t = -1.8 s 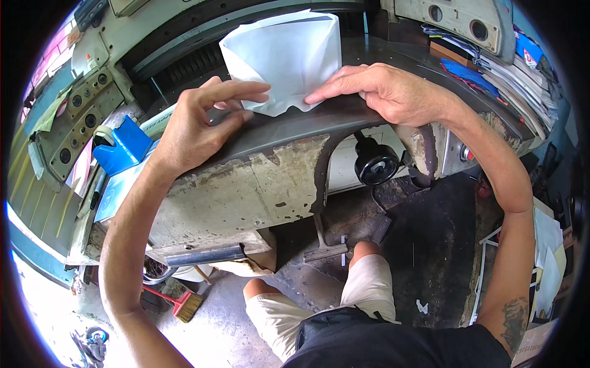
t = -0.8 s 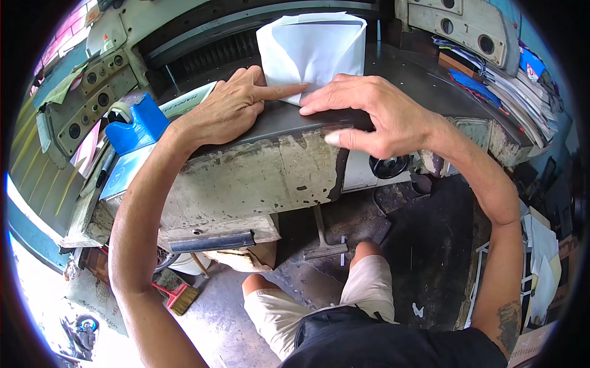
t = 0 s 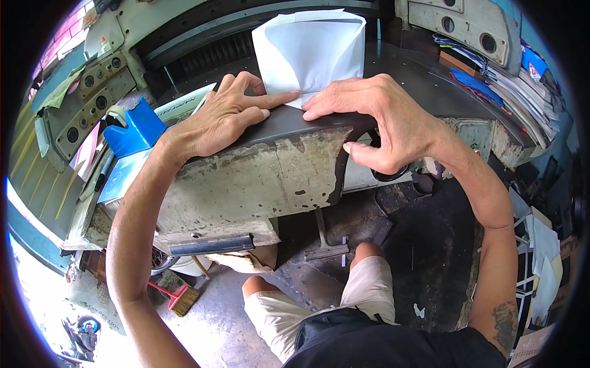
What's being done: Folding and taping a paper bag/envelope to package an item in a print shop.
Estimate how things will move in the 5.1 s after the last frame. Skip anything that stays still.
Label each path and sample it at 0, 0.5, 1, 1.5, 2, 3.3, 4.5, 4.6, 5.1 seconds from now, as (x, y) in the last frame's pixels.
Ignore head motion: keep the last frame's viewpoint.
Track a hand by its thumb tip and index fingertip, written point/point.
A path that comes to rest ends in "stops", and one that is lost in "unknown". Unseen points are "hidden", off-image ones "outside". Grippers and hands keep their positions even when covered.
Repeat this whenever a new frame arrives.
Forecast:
left hand: (253, 118)/(284, 97) (230, 72)/(238, 33) (283, 38)/(307, 22) (273, 49)/(301, 33) (261, 47)/(277, 6) (330, 78)/(305, 67) (257, 112)/(245, 94) (258, 116)/(245, 93) (259, 117)/(245, 103)
right hand: (356, 141)/(318, 117) (391, 44)/outside (349, 30)/(322, 20) (344, 44)/(334, 39) (346, 39)/(349, 5) (343, 23)/(345, 21) (136, 95)/(149, 95) (136, 100)/(149, 98) (136, 87)/(144, 83)

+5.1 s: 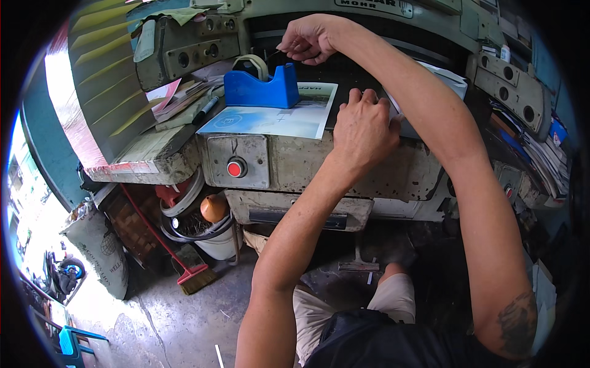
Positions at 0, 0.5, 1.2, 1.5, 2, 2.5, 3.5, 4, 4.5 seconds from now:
white paper-wrapped package: (437, 85) (437, 85) (437, 85) (437, 85) (437, 85) (432, 91) (429, 83) (430, 88) (436, 98)
strip of clear tape: (272, 54) (347, 67) (451, 111) (446, 107) (449, 107) (440, 102) hidden hidden hidden
left hand: (391, 123)/(381, 109) (384, 117)/(374, 111) (440, 114)/(426, 109) (436, 109)/(426, 106) (437, 107)/(426, 103) (434, 104)/(424, 102) (430, 102)/(424, 101) (434, 105)/(424, 101) (431, 96)/(442, 86)
right hand: (275, 52)/(283, 52) (304, 60)/(308, 61) (460, 110)/(462, 81) (458, 108)/(462, 84) (459, 107)/(467, 86) (448, 101)/(459, 83) (437, 94)/(453, 77) (438, 96)/(466, 83) (441, 94)/(469, 71)

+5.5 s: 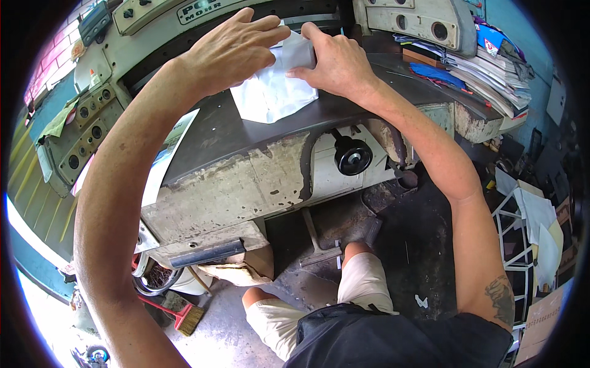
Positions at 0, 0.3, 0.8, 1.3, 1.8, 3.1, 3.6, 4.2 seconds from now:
white paper-wrapped package: (275, 79) (275, 79) (277, 75) (271, 83) hidden (304, 62) (268, 76) (272, 73)
strip of clear tape: hidden hidden hidden hidden (135, 128) hidden (270, 79) hidden
left hand: (251, 75)/(258, 65) (252, 72)/(256, 65) (252, 75)/(258, 44) (272, 69)/(270, 38) unknown
right hand: (293, 74)/(307, 43) (295, 74)/(306, 42) (299, 73)/(311, 39) (144, 91)/(148, 79) (133, 132)/(146, 127) (149, 70)/(144, 65) (270, 82)/(285, 51) (280, 78)/(305, 47)

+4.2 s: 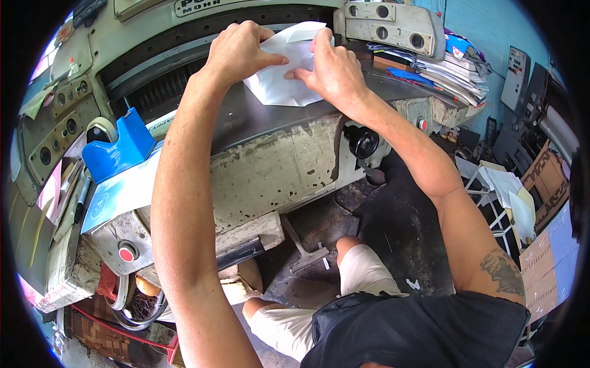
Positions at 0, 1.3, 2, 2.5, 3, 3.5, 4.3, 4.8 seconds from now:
left hand: (282, 61)/(273, 44) (263, 56)/(289, 40) (270, 69)/(291, 59) (273, 81)/(285, 67) (277, 79)/(298, 67) (274, 108)/(288, 95) (270, 109)/(277, 106) (272, 91)/(276, 85)
right hand: (292, 73)/(320, 46) (311, 47)/(298, 42) (314, 65)/(313, 62) (315, 71)/(310, 64) (317, 70)/(311, 64) (330, 94)/(319, 90) (324, 87)/(309, 88) (317, 98)/(306, 86)

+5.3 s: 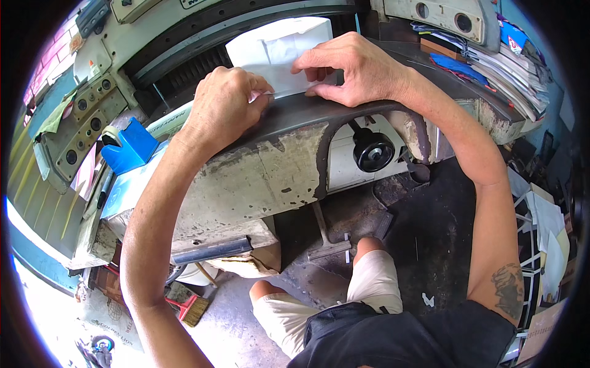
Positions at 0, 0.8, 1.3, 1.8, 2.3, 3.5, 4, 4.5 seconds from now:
white paper-wrapped package: (279, 57) (281, 59) (278, 59) (280, 57) (288, 56) (305, 29) (297, 36) (283, 56)
strip of clear tape: hidden hidden hidden hidden hidden (123, 115) (177, 93) (292, 73)
left hand: (264, 97)/(262, 90) (266, 83)/(261, 77) (268, 80)/(260, 77) (279, 89)/(222, 55) (286, 82)/(250, 77) (283, 63)/(263, 47) (277, 69)/(263, 61) (290, 76)/(253, 78)
right hand: (319, 83)/(300, 74) (310, 66)/(297, 48) (306, 67)/(296, 51) (308, 66)/(305, 51) (310, 63)/(329, 55) (122, 111)/(129, 105) (152, 143)/(155, 138) (293, 69)/(301, 68)

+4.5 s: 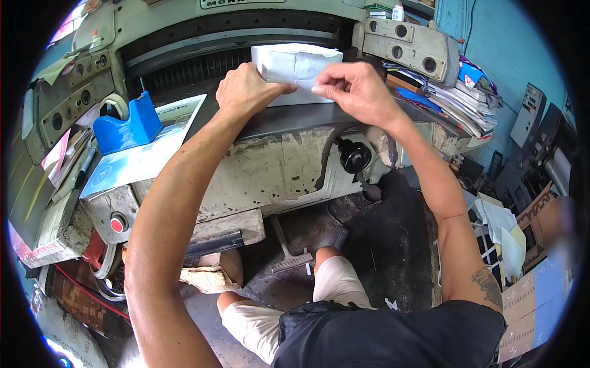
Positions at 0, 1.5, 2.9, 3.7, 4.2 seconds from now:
white paper-wrapped package: (297, 74) (298, 75) (325, 52) (289, 75) (302, 77)
strip of clear tape: hidden hidden (129, 85) outside hidden
left hand: (295, 92)/(258, 87) (289, 91)/(254, 88) (292, 83)/(276, 71) (278, 85)/(252, 46) (285, 59)/(301, 50)
right hand: (311, 85)/(315, 86) (318, 86)/(347, 88) (134, 78)/(141, 76) outside (326, 61)/(330, 34)

